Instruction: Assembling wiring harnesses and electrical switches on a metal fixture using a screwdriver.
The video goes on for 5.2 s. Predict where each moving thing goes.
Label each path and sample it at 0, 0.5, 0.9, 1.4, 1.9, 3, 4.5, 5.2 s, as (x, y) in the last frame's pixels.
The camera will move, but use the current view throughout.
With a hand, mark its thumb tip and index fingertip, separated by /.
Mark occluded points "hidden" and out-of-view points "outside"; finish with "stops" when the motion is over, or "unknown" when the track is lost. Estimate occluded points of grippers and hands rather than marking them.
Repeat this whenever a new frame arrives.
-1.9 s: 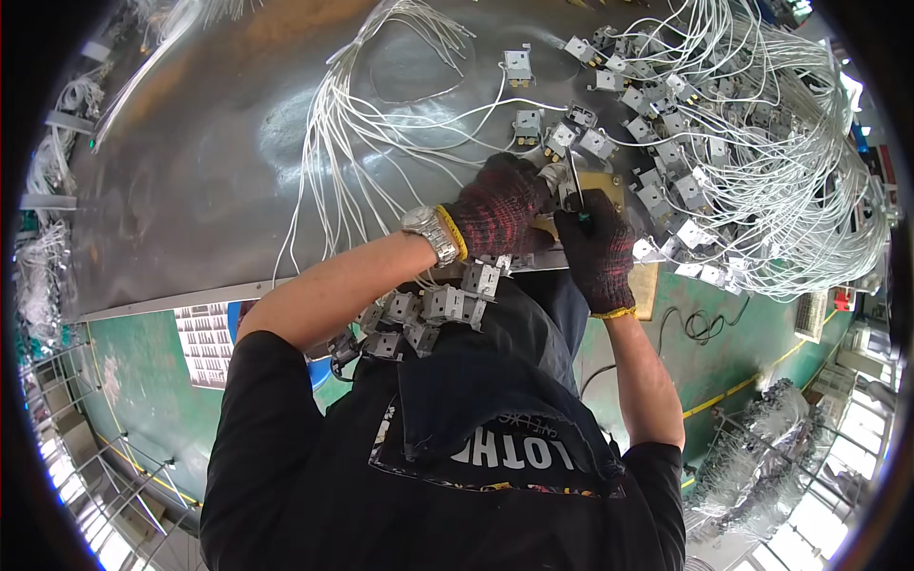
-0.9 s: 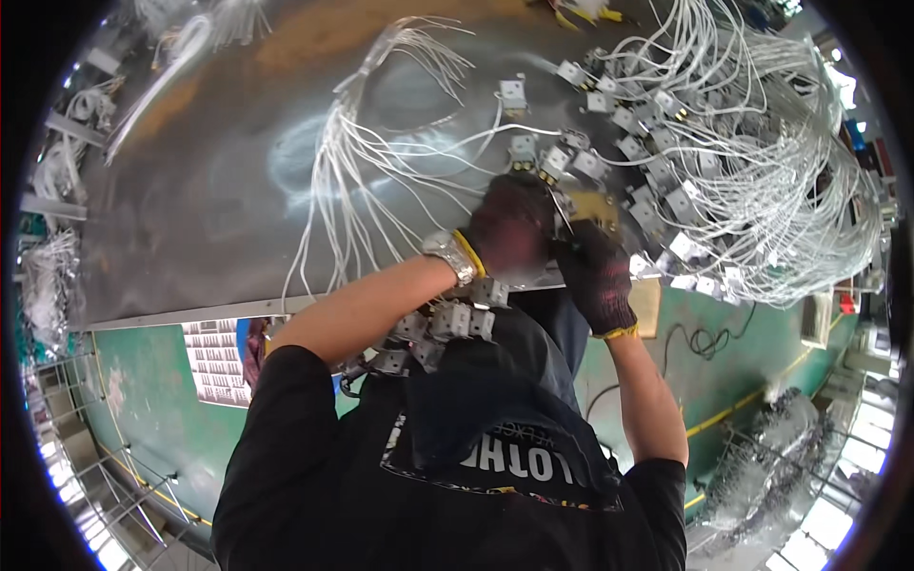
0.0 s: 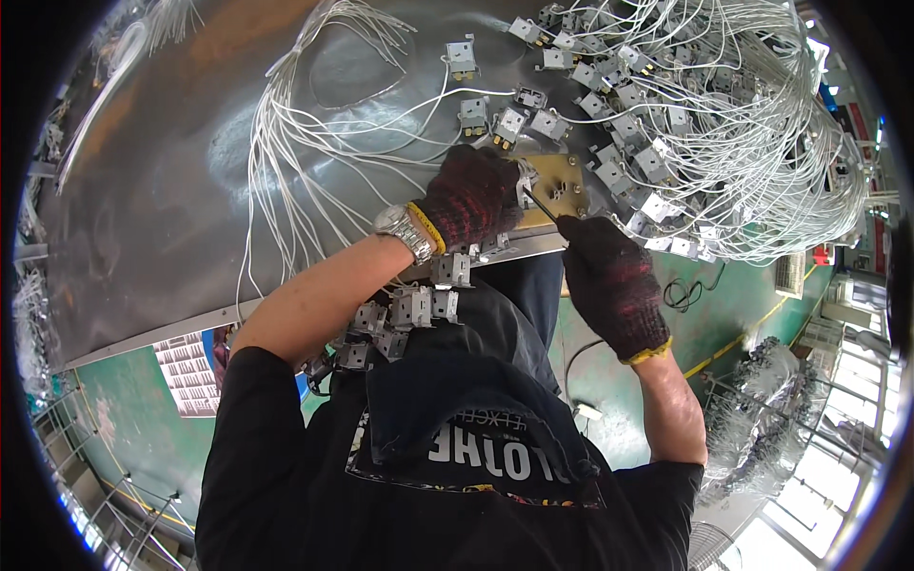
screwdriver: (544, 208) (546, 211) (574, 188) (491, 129) (387, 110) (524, 90) (537, 156) (541, 207)
metal switch with white wire: (524, 183) (525, 188) (520, 188) (494, 229) (440, 274) (351, 310) stops
metal switch with white wire: (473, 114) (473, 114) (473, 114) (473, 114) hidden hidden (501, 180) (519, 190)
left hand: (514, 215)/(521, 179) (516, 216)/(514, 188) (514, 215)/(512, 184) (493, 268)/(467, 235) (426, 300)/(417, 264) (419, 236)/(416, 179) (480, 217)/(491, 163) (512, 211)/(515, 177)
right hand: (576, 252)/(565, 226) (573, 251)/(564, 228) (581, 237)/(587, 201) (498, 145)/(501, 122) (409, 124)/(406, 114) (535, 130)/(530, 115) (527, 186)/(531, 173) (544, 238)/(537, 201)

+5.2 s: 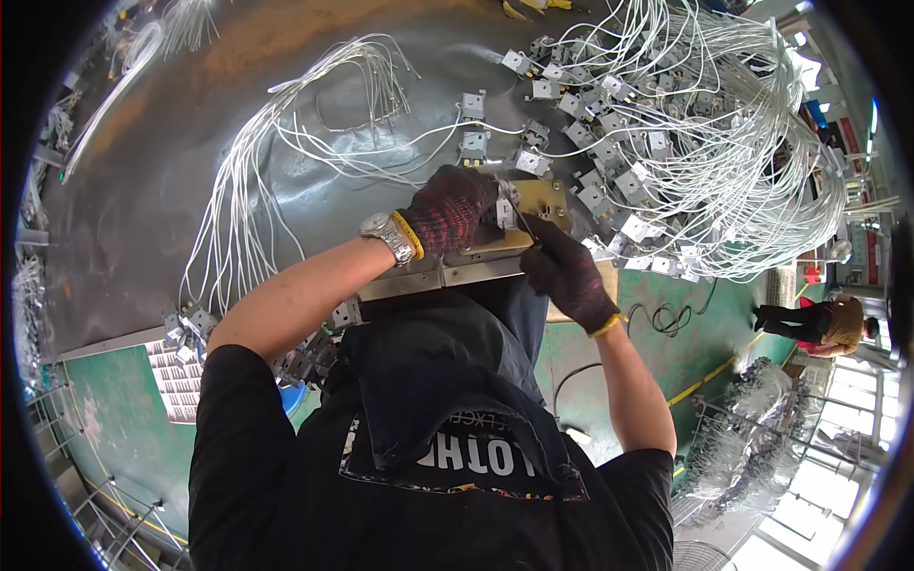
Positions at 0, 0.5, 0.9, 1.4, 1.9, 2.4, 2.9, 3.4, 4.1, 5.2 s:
screwdriver: (527, 227) (530, 230) (526, 227) (547, 220) (532, 242) (538, 242) (552, 233) (545, 180) (505, 206) (526, 229)
metal switch with white wire: (504, 208) (508, 211) (510, 206) (508, 207) (486, 235) (491, 268) stops
metal switch with white wire: (474, 144) (474, 144) (474, 144) (474, 144) (474, 144) (476, 143) (503, 169) (502, 201) (497, 200) (508, 207)
left hand: (500, 232)/(504, 200) (500, 228)/(501, 206) (504, 226)/(503, 204) (499, 234)/(495, 206) (475, 276)/(477, 245) (487, 188)/(452, 150) (505, 203)/(479, 175) (509, 243)/(498, 176) (487, 239)/(484, 198) (500, 237)/(507, 202)
right hand: (529, 257)/(523, 222) (560, 265)/(553, 241) (553, 261)/(546, 242) (555, 264)/(554, 233) (535, 287)/(527, 264) (545, 286)/(522, 259) (548, 271)/(530, 246) (516, 225)/(517, 196) (495, 234)/(492, 217) (557, 271)/(547, 243)

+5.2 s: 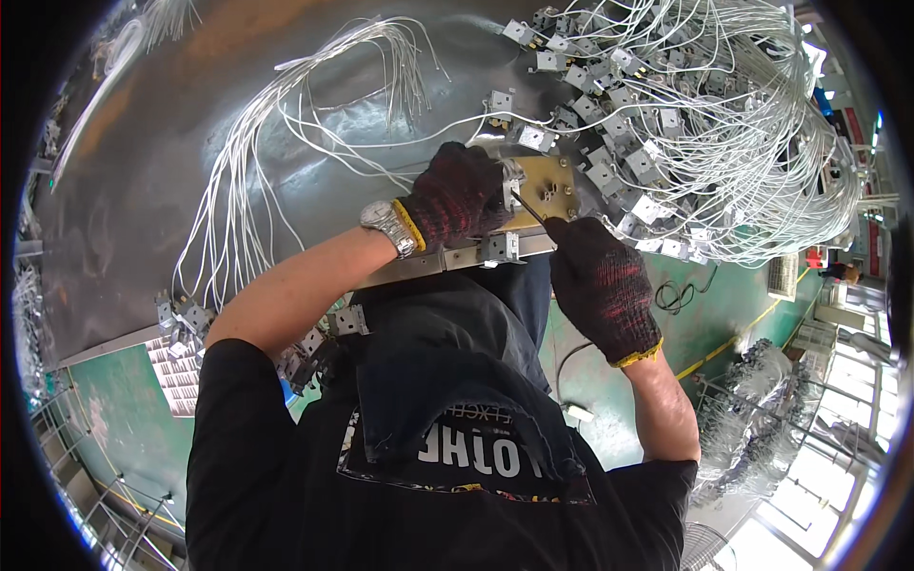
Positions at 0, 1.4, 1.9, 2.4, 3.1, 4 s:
screwdriver: (531, 210) hidden (498, 217) (512, 194) (534, 157) (550, 156)
metal switch with white wire: (511, 186) (492, 191) (482, 239) (482, 239) hidden hidden
metal switch with white wire: (564, 120) hidden hidden (619, 204) (516, 189) (511, 186)
left hand: (502, 216)/(509, 180) (485, 222)/(488, 188) (486, 111)/(480, 100) (498, 183)/(518, 156) (484, 219)/(481, 171) (469, 221)/(479, 166)
right hand: (564, 255)/(554, 225) (503, 272)/(508, 246) (499, 252)/(491, 233) (563, 218)/(547, 203) (519, 200)/(513, 173) (523, 194)/(531, 179)

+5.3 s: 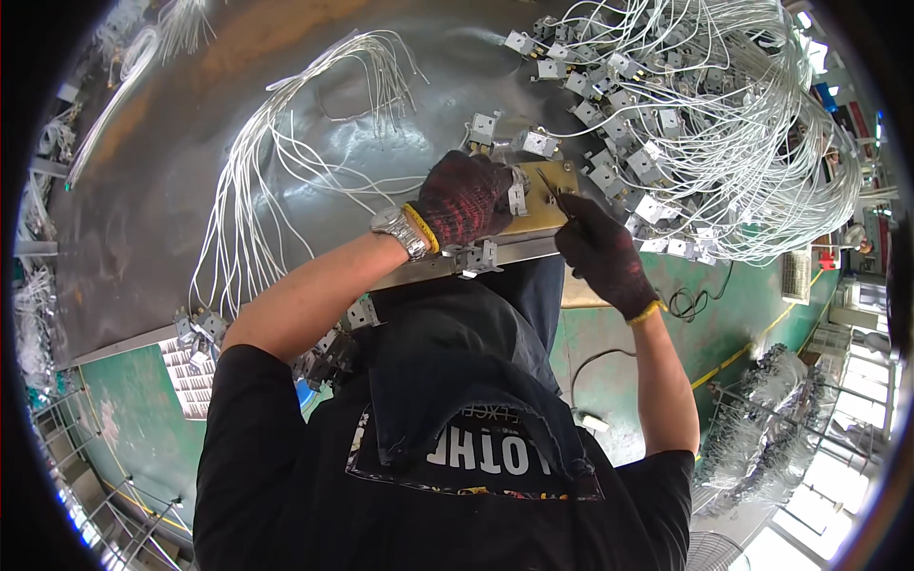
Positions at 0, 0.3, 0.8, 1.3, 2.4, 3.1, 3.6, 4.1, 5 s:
screwdriver: (554, 194) (540, 213) (537, 206) (536, 207) (541, 230) (556, 201) (542, 199) (532, 202) (531, 201)
metal switch with white wire: (516, 193) (517, 194) (520, 187) (519, 188) (522, 188) (515, 215) (505, 201) (491, 252) (491, 252)
metal switch with white wire: (483, 130) (483, 130) (483, 130) (483, 130) (483, 130) (483, 130) (483, 130) (479, 138) (511, 177)
left hand: (500, 219)/(501, 186) (501, 220)/(515, 184) (504, 213)/(514, 181) (507, 208)/(513, 186) (513, 217)/(516, 182) (516, 276)/(527, 224) (506, 222)/(507, 199) (476, 175)/(461, 141) (516, 211)/(493, 173)
right hand: (561, 240)/(557, 211) (572, 253)/(560, 223) (571, 256)/(556, 226) (574, 258)/(557, 227) (547, 274)/(538, 258) (533, 237)/(532, 233) (518, 232)/(517, 224) (509, 240)/(513, 227) (512, 240)/(514, 232)

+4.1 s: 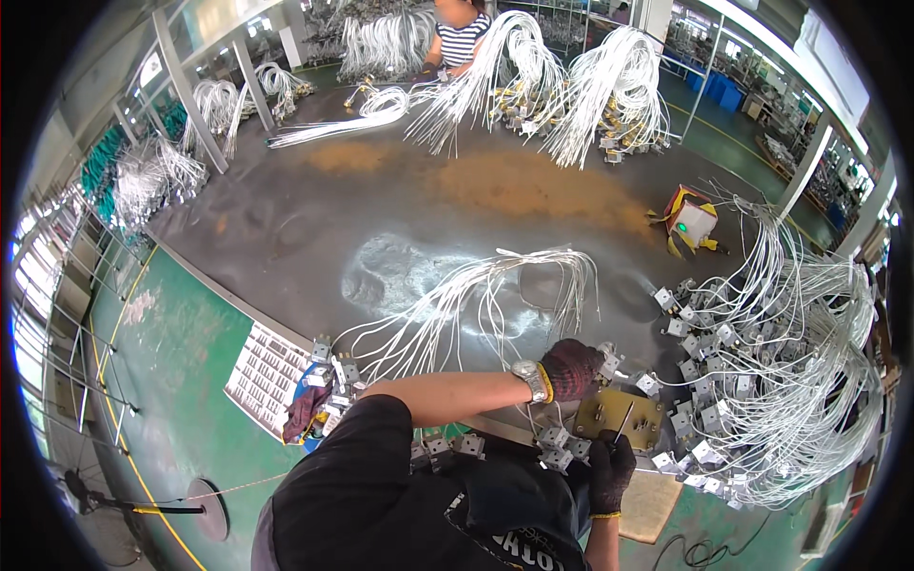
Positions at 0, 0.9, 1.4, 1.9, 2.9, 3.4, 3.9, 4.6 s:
screwdriver: (623, 424) (623, 423) (658, 405) (648, 401) (625, 404) (620, 411) (621, 426) (625, 428)
metal switch with white wire: (607, 363) (617, 401) (618, 408) (614, 411) (612, 401) (610, 396) (619, 411) (615, 416)
left hand: (594, 390)/(594, 360) (610, 426)/(607, 393) (614, 431)/(610, 396) (613, 433)/(611, 397) (598, 427)/(618, 394) (593, 429)/(622, 393) (609, 438)/(613, 415) (601, 433)/(611, 408)
right hand: (594, 445)/(601, 437) (596, 446)/(601, 441) (631, 422)/(638, 407) (627, 421)/(628, 414) (612, 425)/(621, 410) (603, 425)/(604, 412) (613, 443)/(614, 428) (634, 464)/(638, 444)

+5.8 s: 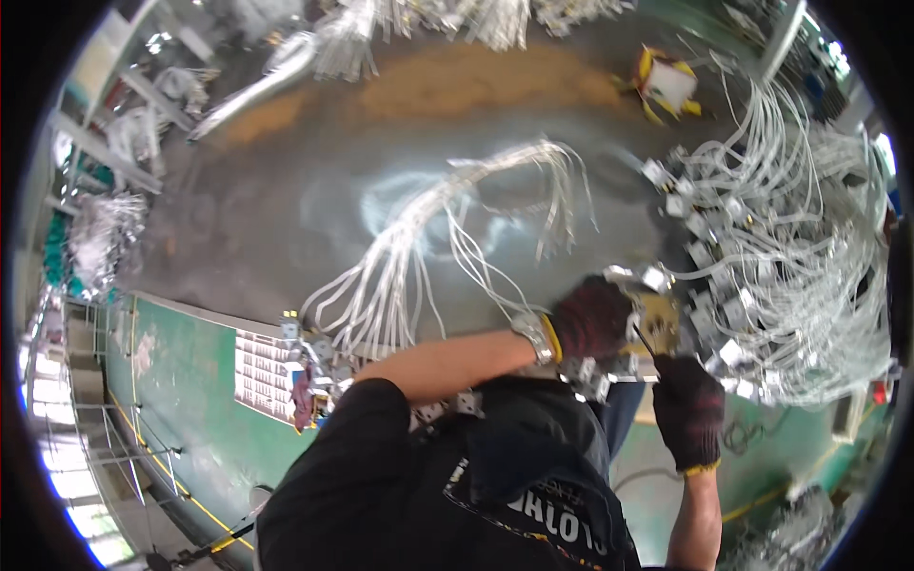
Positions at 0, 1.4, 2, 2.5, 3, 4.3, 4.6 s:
screwdriver: (646, 344) (622, 351) (643, 355) (639, 347) (643, 344) (613, 336) (604, 340)
metal switch with white wire: (631, 328) (634, 307) (627, 326) (619, 319) (620, 319) (610, 309) (610, 309)
left hand: (623, 336)/(618, 319) (630, 335)/(640, 306) (612, 351)/(623, 319) (607, 350)/(618, 304) (607, 355)/(621, 308) (495, 235)/(478, 178) (471, 221)/(441, 168)
right hand: (666, 385)/(661, 363) (630, 396)/(608, 381) (646, 391)/(622, 374) (637, 385)/(619, 368) (630, 374)/(624, 356) (604, 373)/(613, 350) (596, 375)/(603, 355)

